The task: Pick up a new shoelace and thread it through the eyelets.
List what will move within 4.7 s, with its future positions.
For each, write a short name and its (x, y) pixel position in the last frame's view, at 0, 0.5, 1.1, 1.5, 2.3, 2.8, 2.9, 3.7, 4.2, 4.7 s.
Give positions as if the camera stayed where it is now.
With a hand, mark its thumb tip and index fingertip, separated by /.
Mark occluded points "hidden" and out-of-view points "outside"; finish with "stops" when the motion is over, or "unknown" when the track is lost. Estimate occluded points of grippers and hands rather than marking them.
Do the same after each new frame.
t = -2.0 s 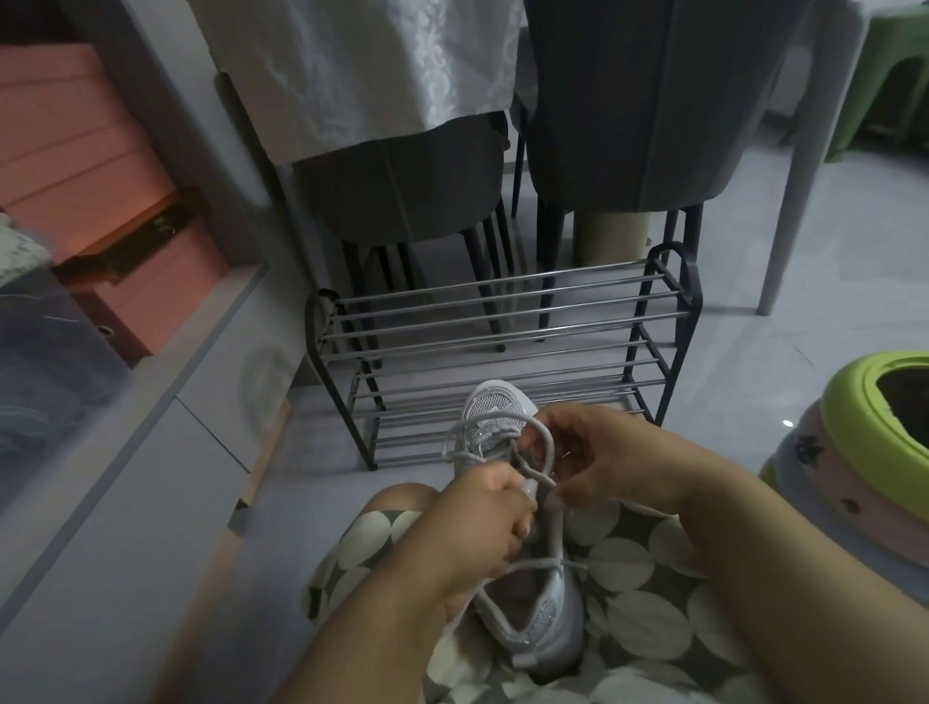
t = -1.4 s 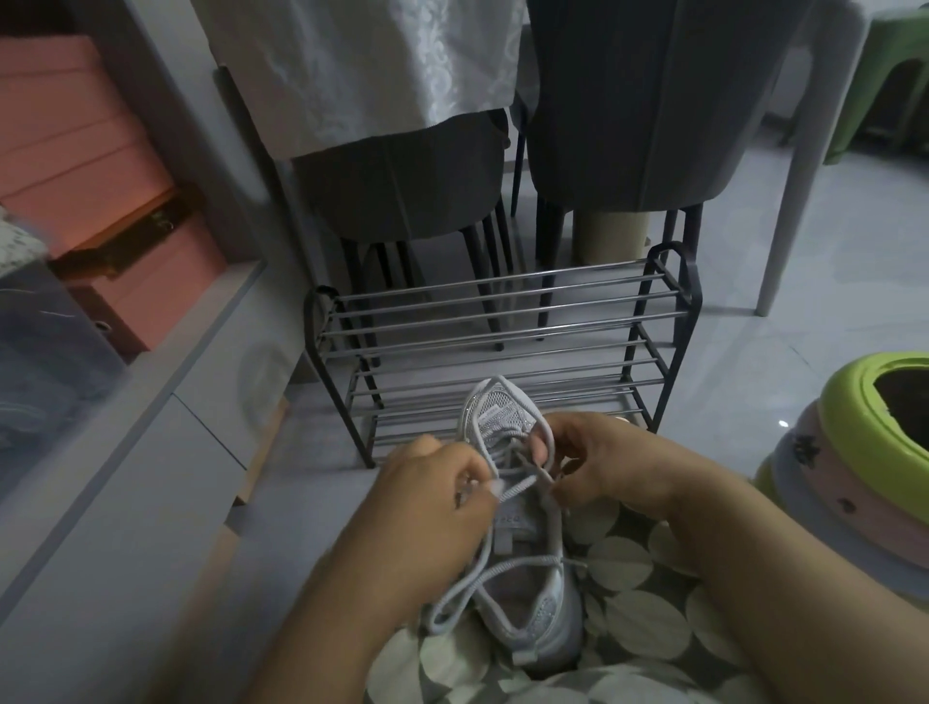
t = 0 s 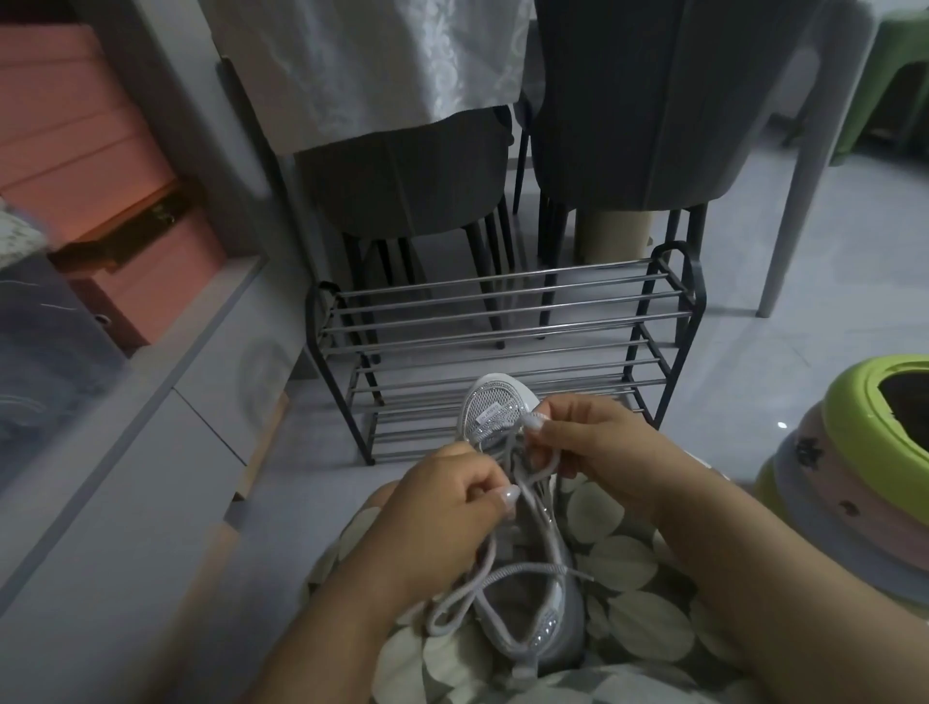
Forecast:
white shoelace: (517, 489) (500, 496) (509, 499) (502, 486) (501, 477) stops
left hand: (518, 477)/(508, 505) (490, 485)/(475, 497) (515, 500)/(504, 527) (476, 446)/(480, 457) (468, 418)/(470, 443) (491, 435)/(483, 453) (480, 432)/(477, 457) (480, 432)/(483, 439) (473, 432)/(490, 433) (509, 427)/(481, 459)
right hand: (523, 426)/(524, 446) (503, 441)/(524, 464) (503, 438)/(514, 461) (526, 452)/(572, 489) (503, 425)/(525, 433) (509, 443)/(531, 436) (526, 442)/(540, 435) (517, 430)/(537, 427) (513, 444)/(523, 442) (519, 447)/(535, 451)

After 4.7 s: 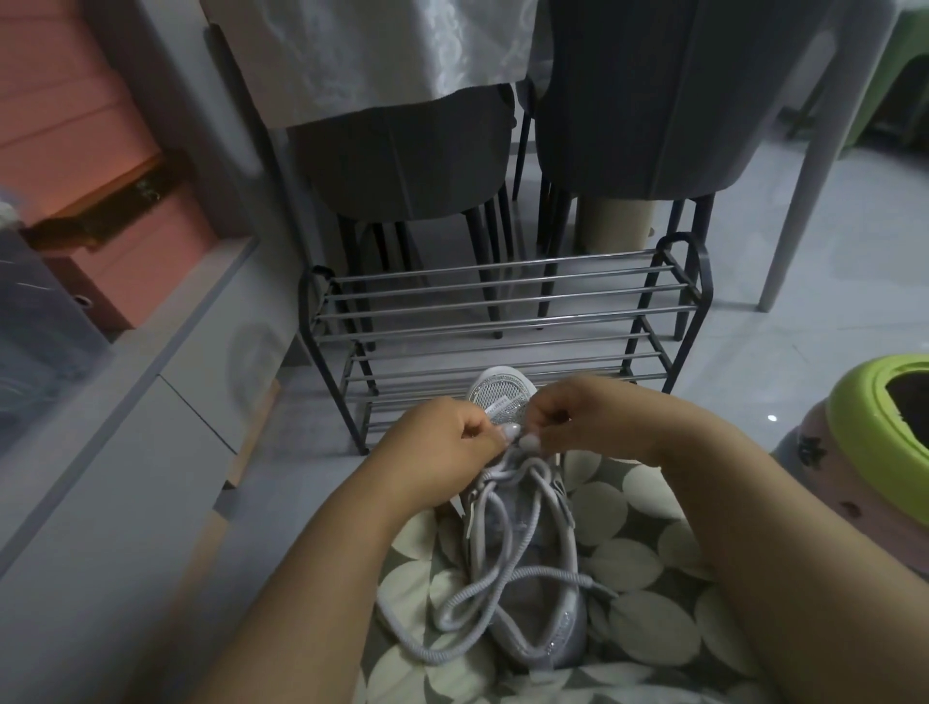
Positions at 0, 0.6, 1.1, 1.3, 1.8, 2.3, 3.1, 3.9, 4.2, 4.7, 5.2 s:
left hand: (514, 425)/(483, 458) (468, 448)/(459, 464) (474, 453)/(449, 478) (492, 452)/(470, 483) (479, 423)/(455, 457) (497, 451)/(484, 467) (486, 467)/(472, 479) (482, 473)/(466, 483) (488, 474)/(468, 484) (494, 472)/(471, 483) (484, 475)/(471, 480)
right hand: (523, 446)/(540, 451) (554, 440)/(562, 422) (545, 436)/(562, 434) (528, 440)/(544, 446) (534, 428)/(558, 439) (501, 445)/(521, 439) (510, 462)/(519, 461) (586, 437)/(591, 434) (519, 457)/(530, 442) (493, 462)/(497, 438) (524, 440)/(537, 448)

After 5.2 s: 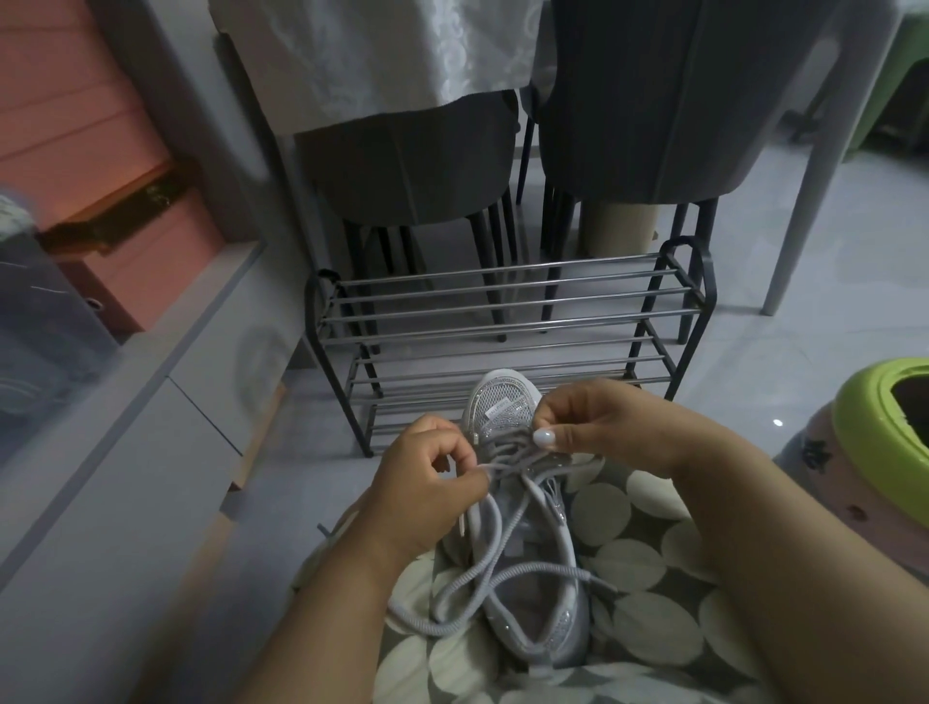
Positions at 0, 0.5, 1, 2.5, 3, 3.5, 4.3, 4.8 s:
white shoelace: (511, 482) (504, 482) (507, 484) (507, 488) (494, 501) (502, 504) (508, 515) (517, 520)
left hand: (489, 475)/(476, 480) (457, 436)/(467, 444) (503, 442)/(492, 465) (504, 493)/(484, 461) (493, 503)/(479, 455) (482, 505)/(479, 453) (501, 480)/(507, 495) (529, 498)/(522, 501)
right hand: (528, 440)/(541, 449) (531, 438)/(541, 450) (531, 434)/(538, 448) (520, 438)/(531, 431) (495, 502)/(498, 493) (501, 491)/(506, 469) (532, 507)/(520, 454) (542, 505)/(518, 447)

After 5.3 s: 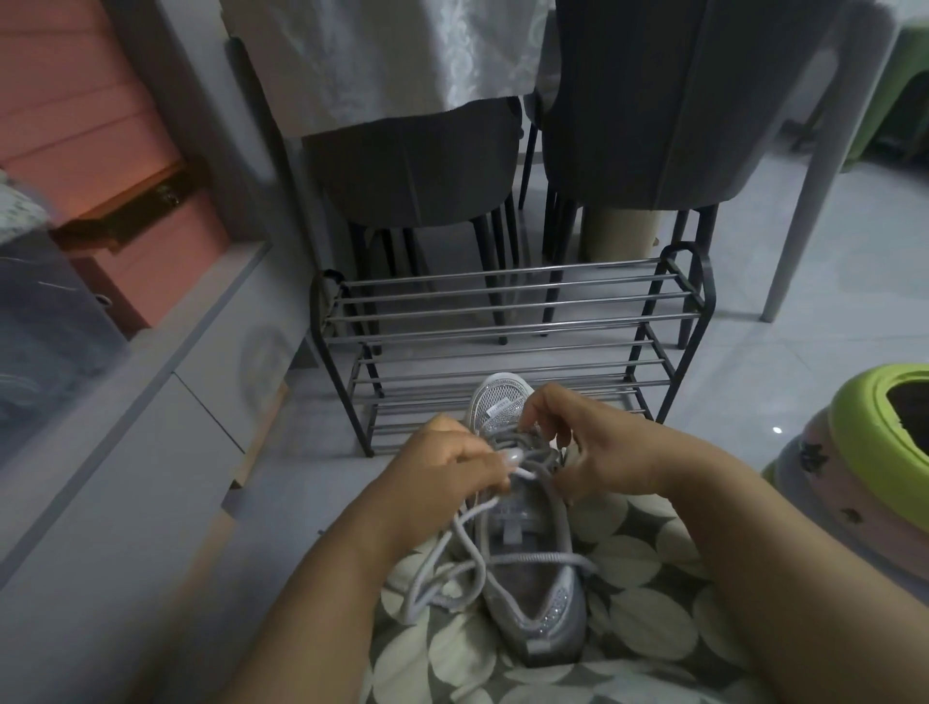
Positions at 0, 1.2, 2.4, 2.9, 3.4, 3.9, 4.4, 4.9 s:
white and silver sneaker: (521, 521) (521, 521) (530, 527) (535, 538) (535, 538) (527, 538) stops
white shoelace: (489, 504) (504, 501) (530, 514) (529, 451) (534, 425) (514, 509) (519, 517) (523, 518)
left hand: (525, 454)/(514, 487) (510, 441)/(507, 489) (535, 482)/(526, 506) (528, 404)/(539, 418) (484, 394)/(497, 418) (530, 548)/(527, 555) (521, 529)/(512, 509) (538, 546)/(530, 537)
right hand: (547, 490)/(522, 429) (543, 496)/(516, 416) (549, 495)/(522, 445) (499, 490)/(492, 495) (588, 443)/(580, 460) (524, 478)/(526, 467) (543, 529)/(532, 534) (549, 520)/(537, 511)

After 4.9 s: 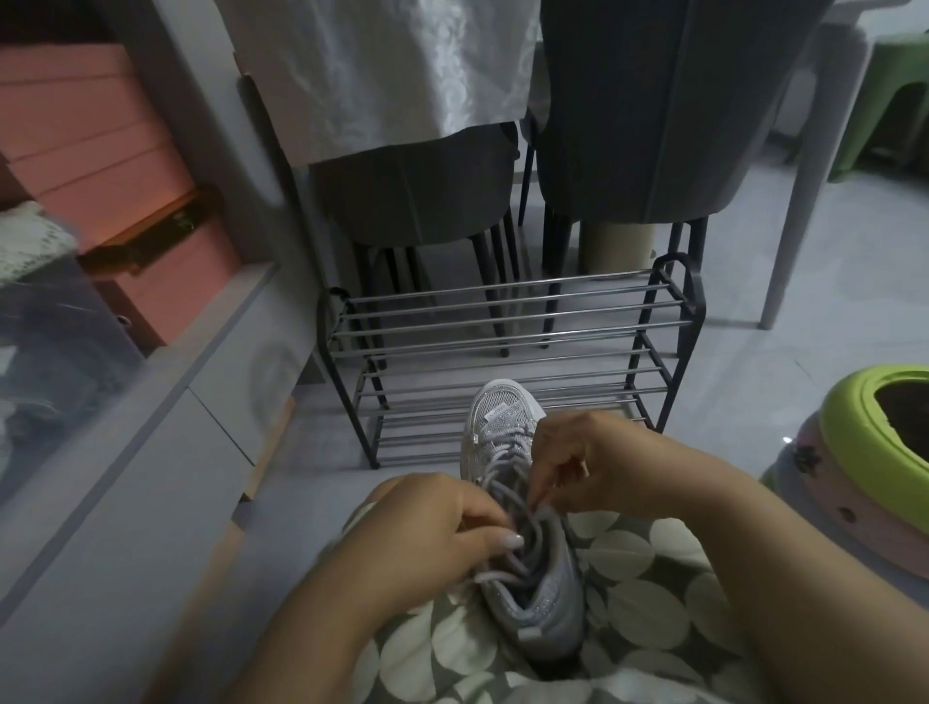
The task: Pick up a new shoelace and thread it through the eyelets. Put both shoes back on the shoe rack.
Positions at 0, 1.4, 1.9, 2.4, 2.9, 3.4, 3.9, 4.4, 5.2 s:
white and silver sneaker: (518, 524) (520, 522) (527, 518) (508, 413) (503, 451) (502, 482) (502, 497) (503, 499) (506, 507)
white shoelace: (515, 511) (514, 499) (518, 495) (502, 390) (498, 434) (502, 470) (502, 488) (502, 495) (509, 507)
left hand: (528, 535)/(522, 529) (514, 491)/(475, 487) (492, 468)/(484, 495) (478, 370)/(472, 386) (481, 418)/(471, 432) (486, 463)/(479, 474) (487, 485)/(480, 490) (483, 498)/(479, 506) (493, 494)/(510, 515)
right hand: (540, 513)/(528, 504) (518, 467)/(526, 455) (533, 482)/(520, 453) (515, 379)/(510, 354) (508, 420)/(513, 406) (540, 447)/(551, 456) (565, 461)/(577, 473) (579, 462)/(594, 478) (563, 481)/(559, 492)

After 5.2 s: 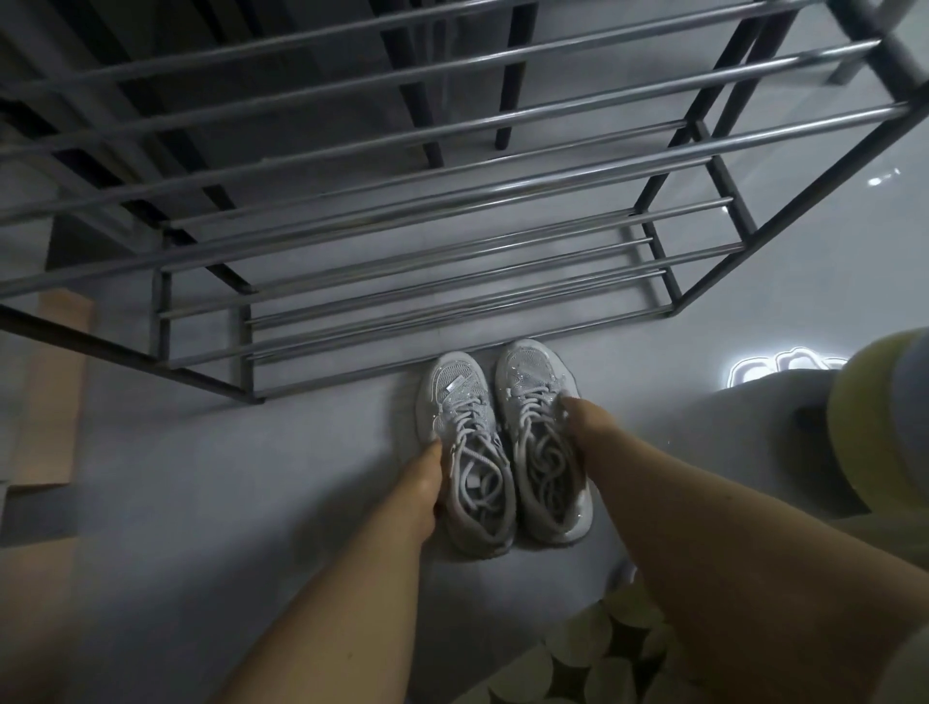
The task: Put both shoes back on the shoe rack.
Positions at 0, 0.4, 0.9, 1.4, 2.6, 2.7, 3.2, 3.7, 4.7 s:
white and silver sneaker: (469, 454) (463, 452) (467, 467) (475, 503) (328, 90) (337, 60) (369, 27) (377, 57) (368, 50)
white and silver sneaker: (543, 443) (535, 439) (550, 450) (577, 447) (611, 59) (584, 40) (545, 10) (539, 62) (553, 35)
white shoelace: (473, 447) (472, 448) (479, 456) (490, 477) outside outside outside outside outside
left hand: (447, 433)/(475, 458) (466, 428)/(493, 459) (475, 431)/(497, 463) (480, 448)/(510, 482) outside/(371, 1) outside outside outside/(379, 3) outside/(327, 6)
right hand: (552, 403)/(547, 423) (544, 389)/(556, 422) (571, 402)/(586, 434) (618, 387)/(612, 399) outside outside outside outside/(573, 36) outside

